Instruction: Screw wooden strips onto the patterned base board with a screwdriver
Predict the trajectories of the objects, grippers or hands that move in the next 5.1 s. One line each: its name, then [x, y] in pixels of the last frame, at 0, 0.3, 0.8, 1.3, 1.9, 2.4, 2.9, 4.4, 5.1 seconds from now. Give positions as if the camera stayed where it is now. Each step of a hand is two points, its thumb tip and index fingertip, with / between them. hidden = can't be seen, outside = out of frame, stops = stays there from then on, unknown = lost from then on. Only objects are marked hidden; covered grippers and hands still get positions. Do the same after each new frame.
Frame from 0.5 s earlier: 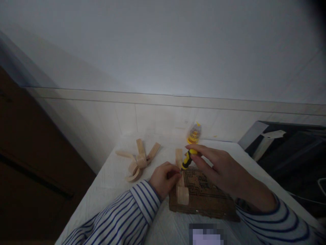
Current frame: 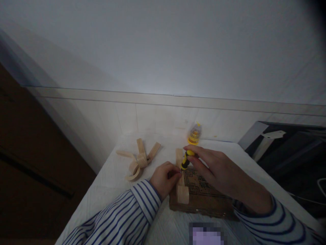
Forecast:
right hand: [190, 159]/[182, 151] [189, 159]/[182, 150] [186, 157]/[185, 153] [185, 157]/[183, 147] [192, 160]/[180, 147] [188, 159]/[179, 149] [191, 158]/[181, 145] [183, 156]/[181, 145] [188, 157]/[181, 146]

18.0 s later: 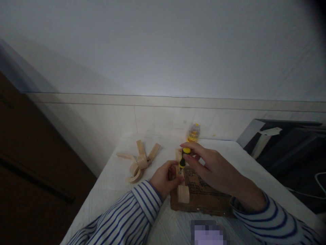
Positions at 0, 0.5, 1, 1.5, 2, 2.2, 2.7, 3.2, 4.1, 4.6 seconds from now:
right hand: [186, 157]/[180, 148] [187, 156]/[181, 148] [185, 156]/[188, 151] [187, 155]/[179, 146] [189, 155]/[182, 147] [187, 155]/[182, 147] [184, 154]/[183, 148] [190, 154]/[179, 145] [186, 154]/[185, 147] [182, 155]/[181, 146]

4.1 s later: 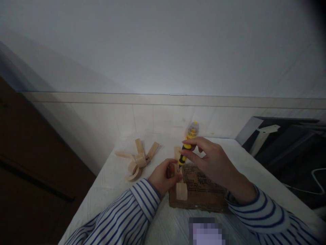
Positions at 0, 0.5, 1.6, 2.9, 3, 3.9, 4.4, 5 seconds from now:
right hand: [183, 152]/[183, 144] [180, 153]/[178, 143] [184, 151]/[186, 147] [183, 155]/[177, 145] [182, 155]/[177, 146] [182, 160]/[174, 146] [183, 158]/[179, 151] [181, 155]/[181, 143]

